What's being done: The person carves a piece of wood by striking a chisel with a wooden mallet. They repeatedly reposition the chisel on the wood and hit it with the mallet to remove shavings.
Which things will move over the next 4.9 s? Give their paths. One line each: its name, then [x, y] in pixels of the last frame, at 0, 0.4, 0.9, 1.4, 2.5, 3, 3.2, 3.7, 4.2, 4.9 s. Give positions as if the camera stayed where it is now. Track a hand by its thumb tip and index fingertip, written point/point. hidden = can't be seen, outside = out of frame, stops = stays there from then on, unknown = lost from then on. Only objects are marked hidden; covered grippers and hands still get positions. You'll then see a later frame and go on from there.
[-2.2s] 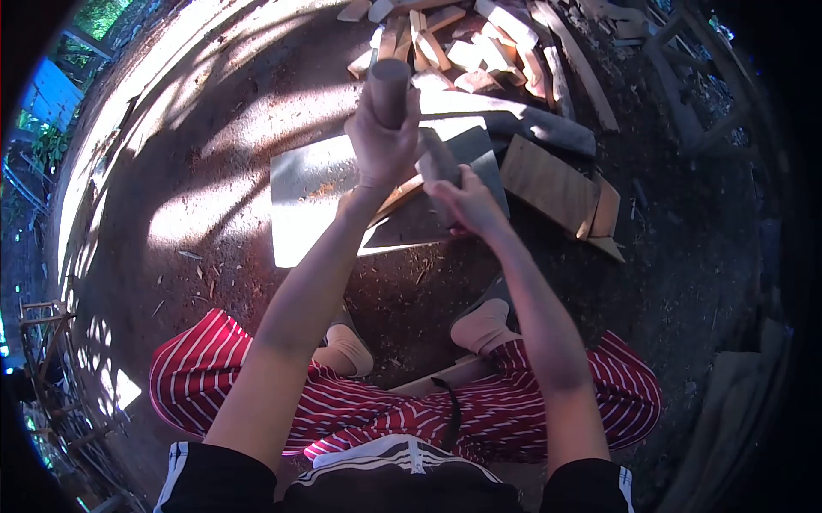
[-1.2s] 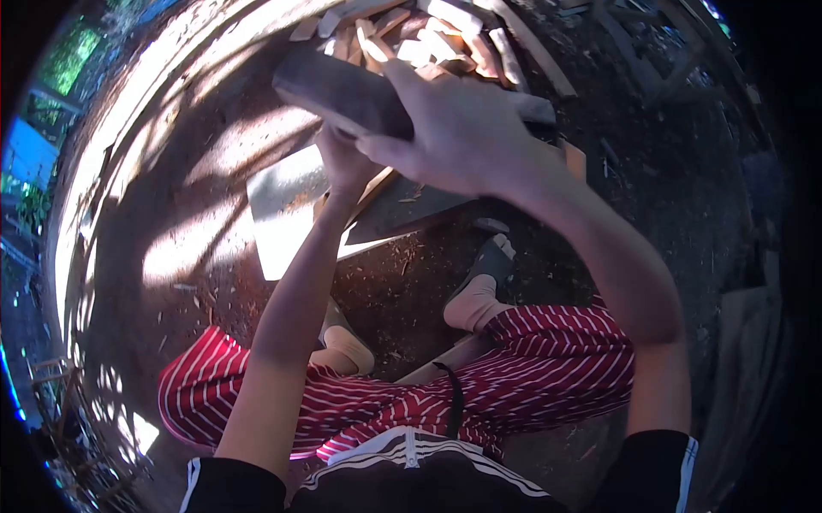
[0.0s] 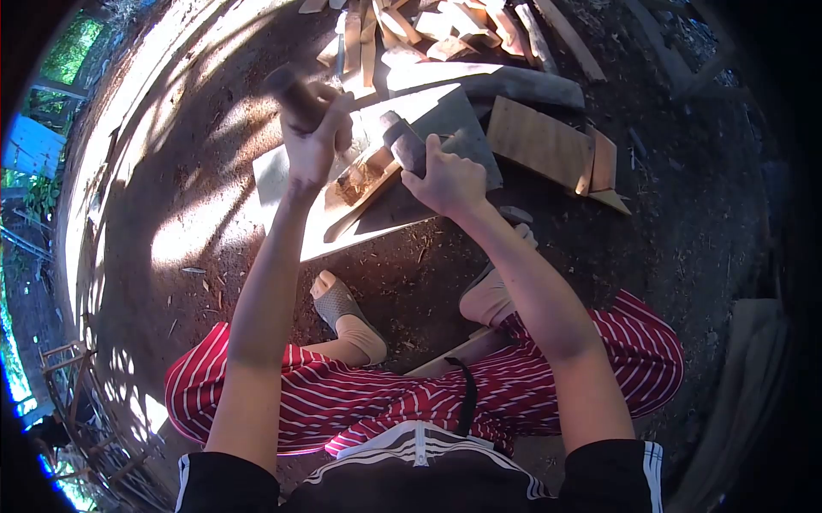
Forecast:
wooden-handled chisel: [316, 122] [308, 114] [328, 100] [334, 96] [353, 89] [353, 88] [335, 90] [286, 130] [291, 127] [259, 173]
dark wooden block mallet: [414, 153] [412, 151] [410, 150] [410, 149] [344, 26] [357, 9] [364, 2] [415, 158] stops
left hand: [345, 97]/[332, 101] [335, 73]/[322, 88] [352, 64]/[347, 88] [357, 61]/[349, 80] [381, 70]/[365, 59] [383, 76]/[362, 79] [363, 72]/[350, 76] [305, 95]/[294, 104] [310, 84]/[290, 92] [214, 146]/[213, 147]
right hand: [409, 177]/[434, 154] [406, 176]/[435, 154] [405, 176]/[435, 157] [406, 175]/[435, 159] [344, 67]/[386, 43] outside [346, 51]/[384, 26] [416, 185]/[443, 163] stops

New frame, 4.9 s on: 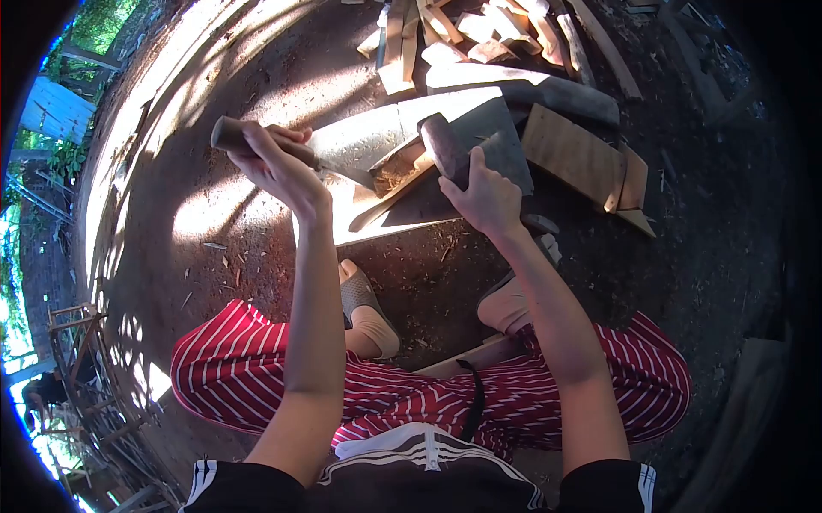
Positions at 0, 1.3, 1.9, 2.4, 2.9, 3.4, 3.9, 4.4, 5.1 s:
wooden-handled chisel: [293, 154] [291, 180] hidden hidden hidden [281, 176] [289, 187] [285, 148] [297, 152]
dark wooden block mallet: [451, 155] [264, 159] [240, 199] [248, 203] [187, 190] [239, 126] [451, 152] [454, 161] [452, 159]
left hand: [250, 122]/[248, 124] [296, 153]/[288, 157] [302, 151]/[292, 154] [306, 162]/[293, 165] [312, 169]/[299, 171] [293, 155]/[282, 160] [257, 157]/[260, 167] [247, 107]/[251, 124] [278, 109]/[279, 126]
right hand: [447, 182]/[476, 169] [298, 219]/[332, 142] [286, 238]/[302, 167] [281, 239]/[281, 152] [214, 235]/[229, 147] [252, 188]/[306, 108] [447, 178]/[477, 155] [450, 188]/[480, 163] [449, 188]/[479, 167]

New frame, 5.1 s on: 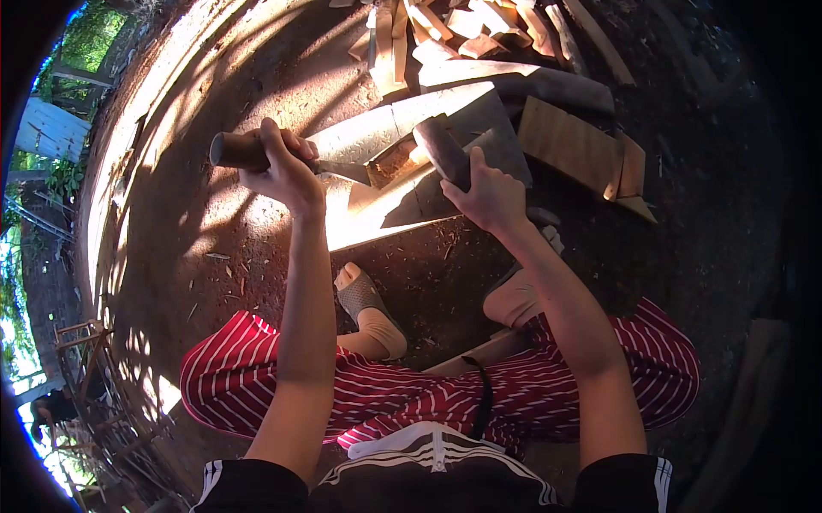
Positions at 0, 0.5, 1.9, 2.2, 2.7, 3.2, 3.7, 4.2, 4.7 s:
wooden-handled chisel: [293, 159] [292, 169] hidden [283, 158] [286, 167] [321, 110] stops
dark wooden block mallet: [448, 156] [447, 158] [189, 120] [262, 116] [442, 159] stops
left hand: [271, 117]/[274, 133] [266, 126]/[274, 147] [315, 133]/[278, 129] [312, 133]/[285, 133] [231, 128]/[254, 147] [311, 46]/[318, 73] unknown
right hand: [447, 186]/[476, 163] [447, 185]/[477, 163] [228, 173]/[257, 91] [297, 186]/[324, 113] [443, 186]/[468, 158] [442, 187]/[469, 161] stops

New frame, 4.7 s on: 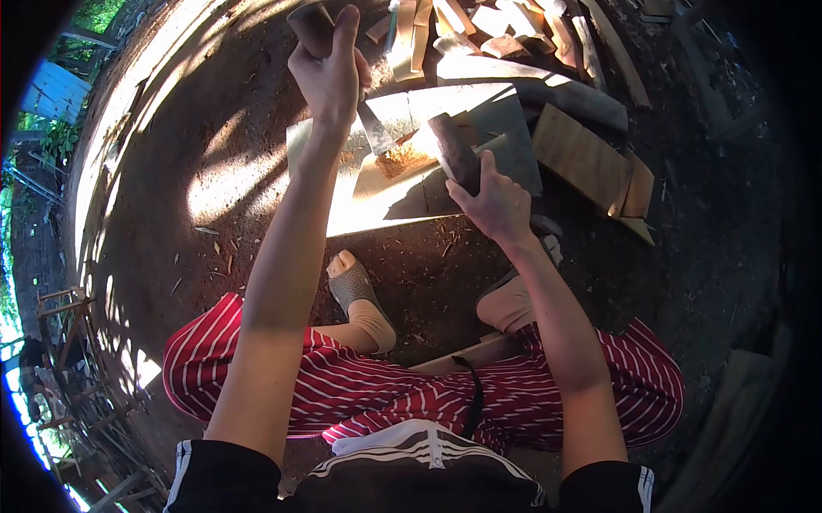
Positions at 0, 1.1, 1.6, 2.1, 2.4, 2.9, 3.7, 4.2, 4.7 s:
wooden-handled chisel: [347, 83] [348, 84] [352, 61] [341, 65] [343, 66] [352, 71] [369, 75] [349, 81] [275, 129]
dark wooden block mallet: [459, 156] [458, 157] [465, 122] outside outside outside [474, 186] [475, 178] [473, 176]
left hand: [356, 15]/[350, 45] [359, 20]/[352, 54] [375, 34]/[363, 42] [364, 42]/[354, 40] [362, 41]/[348, 44] [367, 43]/[357, 39] [409, 55]/[392, 61] [368, 31]/[358, 44] [219, 94]/[227, 107]
right hand: [452, 185]/[484, 165] [451, 186]/[484, 164] [458, 146]/[497, 127] [273, 53]/outside [192, 37]/outside [334, 26]/[389, 2] [472, 214]/[504, 198] [471, 206]/[503, 190] [467, 206]/[499, 191]

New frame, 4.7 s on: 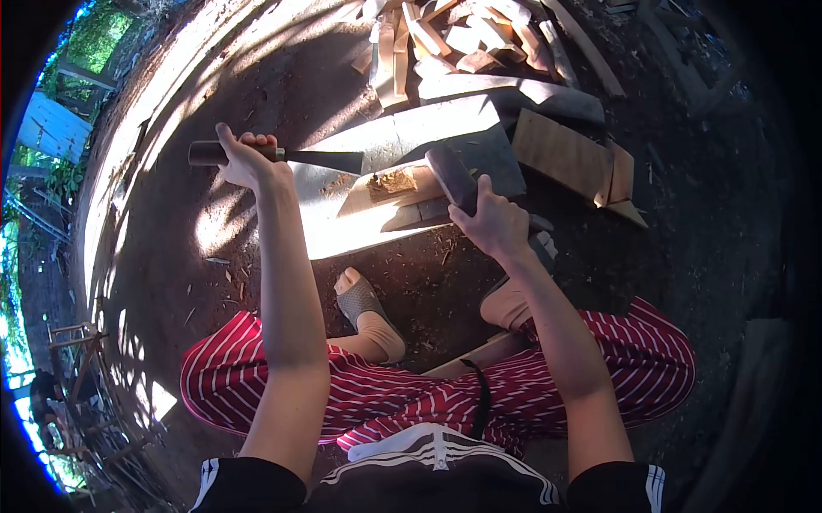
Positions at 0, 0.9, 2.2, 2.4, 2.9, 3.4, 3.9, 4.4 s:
wooden-handled chisel: [276, 155] [298, 166] [304, 161] [306, 162] [304, 159] [307, 154] [310, 156] [301, 159]
left hand: [225, 126]/[232, 138] [263, 133]/[263, 145] [285, 124]/[274, 137] [289, 125]/[280, 137] [292, 123]/[270, 130] [299, 120]/[275, 123] [302, 121]/[274, 126] [286, 120]/[275, 133]

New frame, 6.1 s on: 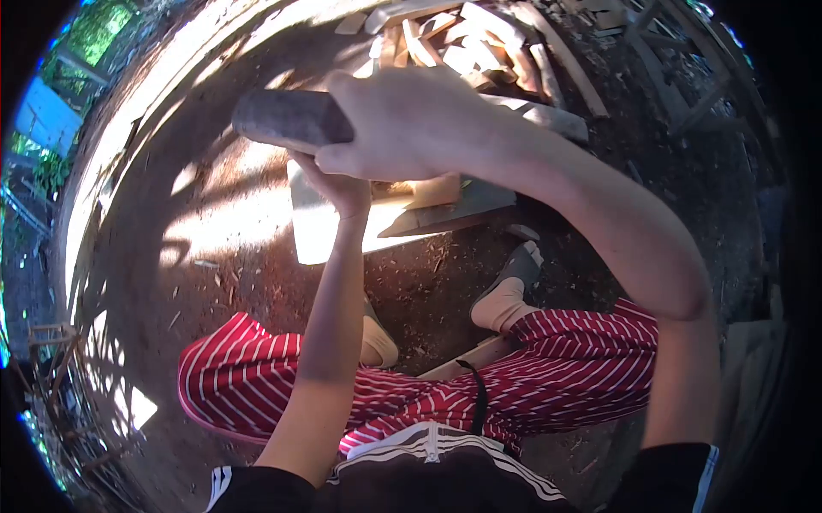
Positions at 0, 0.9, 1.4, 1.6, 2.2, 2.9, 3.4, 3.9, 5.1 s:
wooden-handled chisel: hidden hidden [301, 188] [302, 193] [314, 143] [351, 128] [357, 122] [356, 117] [365, 124]
dark wooden block mallet: [312, 122] [346, 122] [448, 207] [446, 208] [447, 207] [446, 208] [445, 209] [447, 208] [402, 73]
left hand: [346, 137]/[311, 132] [349, 141]/[319, 134] [268, 156]/[261, 166] [268, 167]/[273, 180] [296, 101]/[304, 122] [365, 86]/[361, 108] [374, 77]/[364, 97] [376, 85]/[360, 95] [393, 107]/[381, 103]
right hand: [324, 141]/[338, 84] [371, 171]/[395, 119] [449, 231]/[474, 211] [448, 233]/[474, 216] [447, 233]/[474, 216] [444, 233]/[473, 218] [446, 233]/[474, 219] [446, 232]/[475, 216] [402, 124]/[434, 97]

